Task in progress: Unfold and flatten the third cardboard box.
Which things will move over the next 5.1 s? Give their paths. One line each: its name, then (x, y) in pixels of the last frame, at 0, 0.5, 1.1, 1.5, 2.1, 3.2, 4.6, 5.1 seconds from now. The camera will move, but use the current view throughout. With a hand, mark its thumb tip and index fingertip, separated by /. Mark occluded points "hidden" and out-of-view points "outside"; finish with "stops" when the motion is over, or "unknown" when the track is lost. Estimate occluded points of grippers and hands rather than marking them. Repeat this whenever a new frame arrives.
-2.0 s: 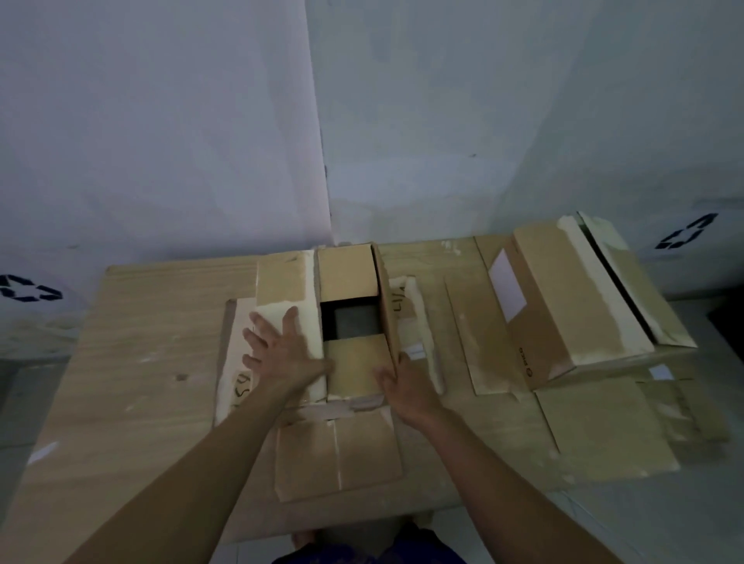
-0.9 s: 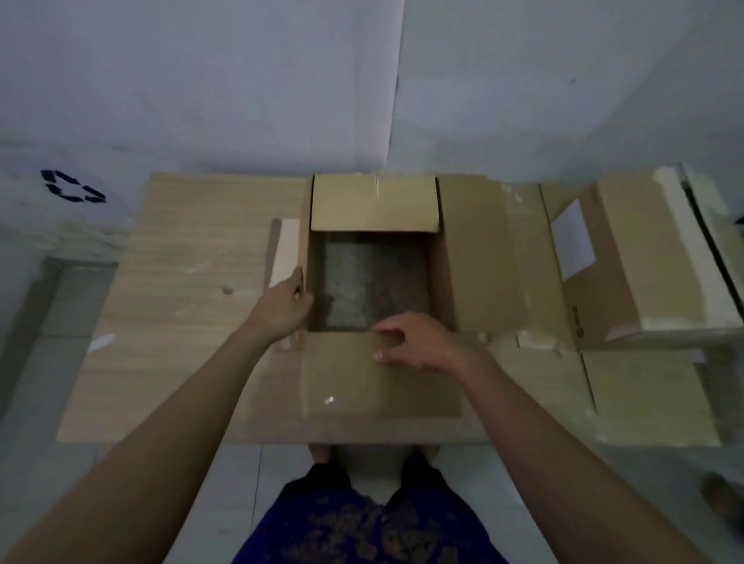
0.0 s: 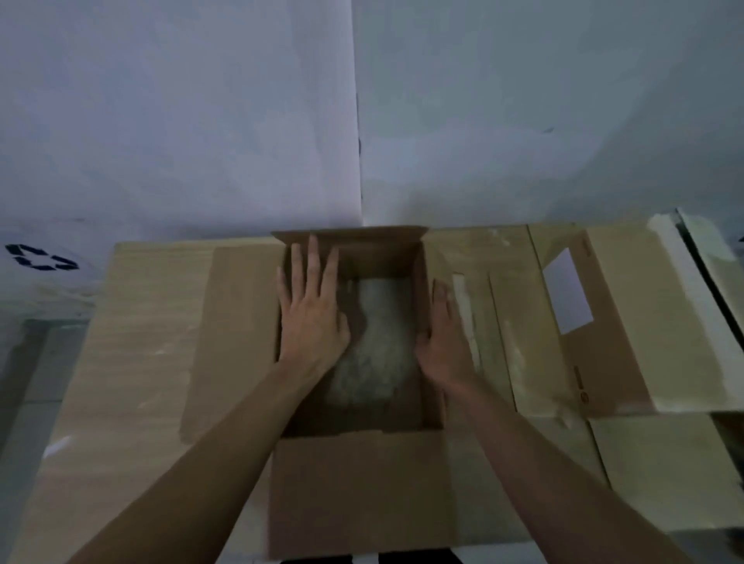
cardboard box with hazard label: (355, 343) (356, 343) (352, 343) (337, 343) (199, 352) (196, 520) (219, 470) (250, 389)
left hand: (334, 316)/(328, 251) (361, 273)/(342, 235) (448, 346)/(428, 328) (386, 320)/(379, 325) (96, 304)/(146, 313) (97, 500)/(135, 447) (84, 541)/(102, 545) (145, 477)/(143, 486)
right hand: (420, 332)/(438, 282) (414, 323)/(431, 278) (462, 343)/(485, 343) (452, 345)/(432, 352) (207, 361)/(296, 268) (326, 495)/(344, 441) outside/(255, 557) (276, 459)/(279, 423)

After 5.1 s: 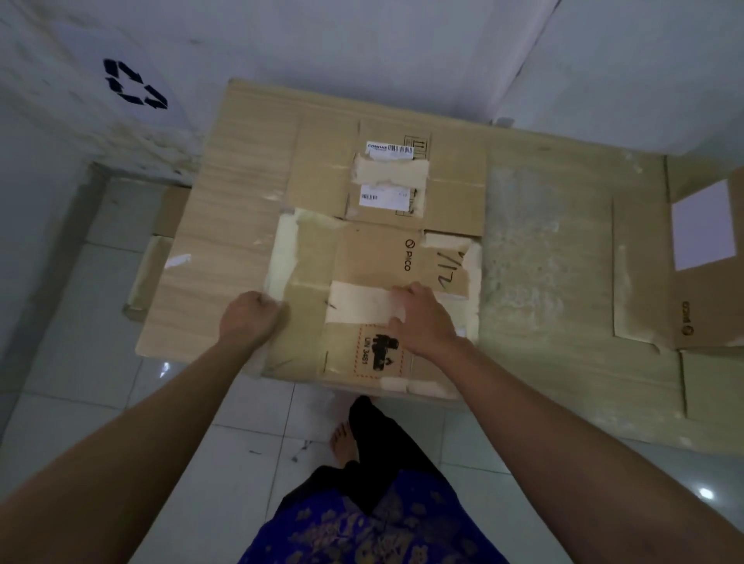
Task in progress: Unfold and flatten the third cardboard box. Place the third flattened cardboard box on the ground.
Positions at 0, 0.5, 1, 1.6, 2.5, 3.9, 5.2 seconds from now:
cardboard box with hazard label: (378, 247) (381, 249) (376, 250) (215, 281) outside (177, 236) (158, 248)
left hand: (276, 300)/(267, 311) (329, 213)/(293, 201) (306, 202)/(284, 193) (108, 212)/(87, 197) outside (136, 214)/(141, 200) (27, 143)/(48, 141)
right hand: (394, 315)/(394, 286) (440, 247)/(465, 217) (434, 234)/(487, 199) (312, 234)/(360, 182) outside (219, 230)/(223, 213) (66, 163)/(99, 162)

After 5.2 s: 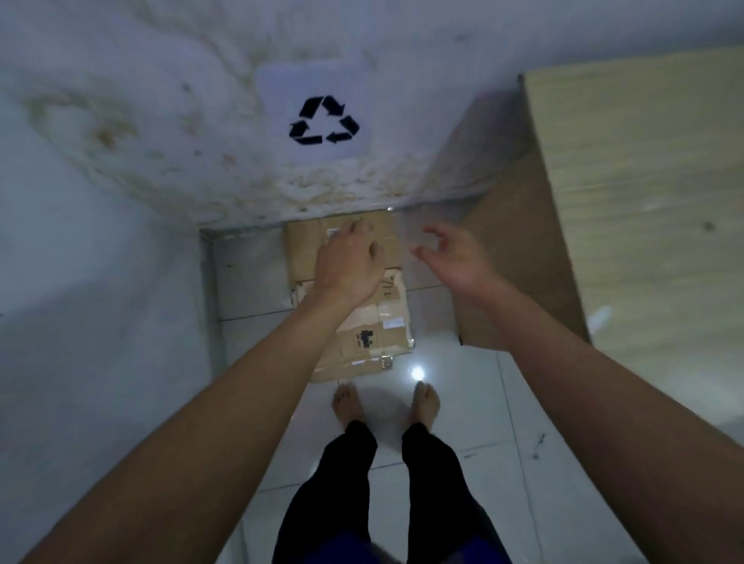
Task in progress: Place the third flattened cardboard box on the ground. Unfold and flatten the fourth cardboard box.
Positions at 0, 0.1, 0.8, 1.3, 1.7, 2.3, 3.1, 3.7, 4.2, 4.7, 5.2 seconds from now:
left hand: (374, 239)/(371, 226) (398, 230)/(395, 222) outside outside outside outside outside outside outside outside outside
right hand: (410, 247)/(421, 231) (446, 253)/(456, 236) outside outside outside outside outside outside outside outside outside

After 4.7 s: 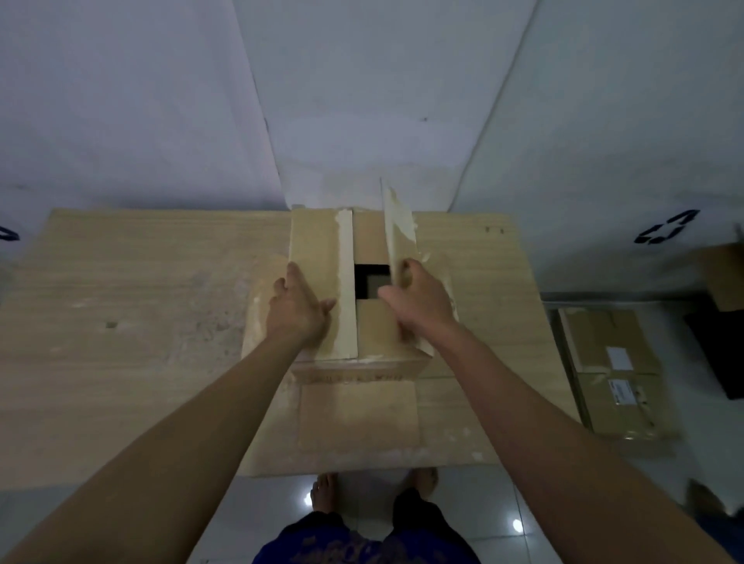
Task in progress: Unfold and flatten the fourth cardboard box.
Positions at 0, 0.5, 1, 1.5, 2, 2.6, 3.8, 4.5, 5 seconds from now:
cardboard box with blank white label: (355, 300) (359, 297) (354, 287) (358, 298) (357, 304) (351, 306) (333, 302) (294, 299) (238, 261)
left hand: (331, 299)/(295, 268) (368, 311)/(303, 265) (277, 266)/(281, 261) (299, 304)/(256, 292) (292, 316)/(261, 281) (357, 258)/(350, 206) (435, 278)/(419, 291) (372, 273)/(363, 290) (145, 199)/(177, 237)
right hand: (382, 292)/(399, 267) (414, 312)/(433, 290) (356, 308)/(372, 275) (350, 358)/(350, 351) (353, 357)/(364, 331) (410, 289)/(434, 238) (447, 287)/(467, 298) (404, 293)/(413, 302) (292, 238)/(265, 239)

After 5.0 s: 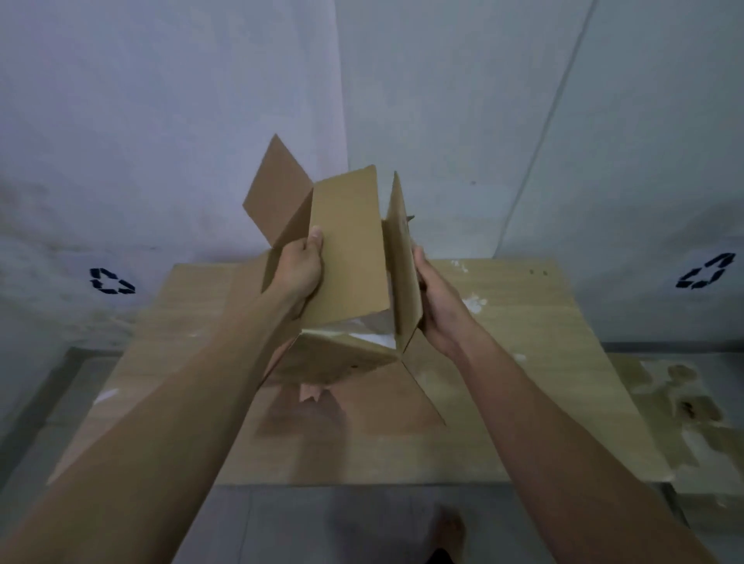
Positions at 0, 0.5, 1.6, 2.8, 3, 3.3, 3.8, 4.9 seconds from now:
cardboard box with blank white label: (343, 285) (307, 321) (312, 340) (316, 392) (319, 384) (323, 383) (321, 382) (247, 341)
left hand: (315, 227)/(329, 253) (249, 250)/(274, 270) (214, 306)/(216, 329) (226, 446)/(220, 466) (228, 444)/(214, 441) (262, 383)/(250, 370) (253, 346)/(244, 358) (125, 288)/(116, 265)
right hand: (415, 246)/(388, 253) (298, 231)/(328, 214) (307, 429)/(309, 348) (335, 520)/(329, 465) (337, 456)/(340, 424) (367, 380)/(374, 358) (359, 374)/(395, 335) (329, 273)/(363, 231)

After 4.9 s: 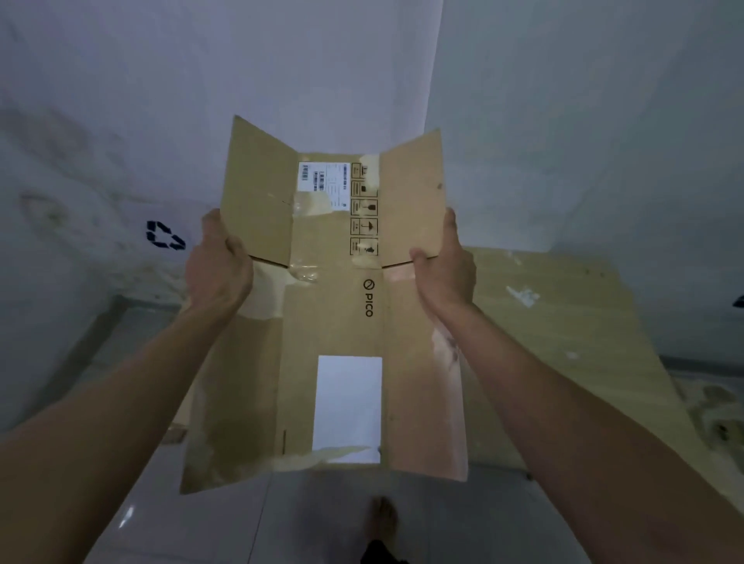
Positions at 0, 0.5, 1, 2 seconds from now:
cardboard box with blank white label: (334, 302) (183, 252) (81, 193) outside
left hand: (229, 237)/(220, 214) (1, 178)/outside outside outside
right hand: (418, 245)/(456, 207) (294, 153)/(337, 87) (170, 103)/(195, 48) (30, 186)/(51, 156)

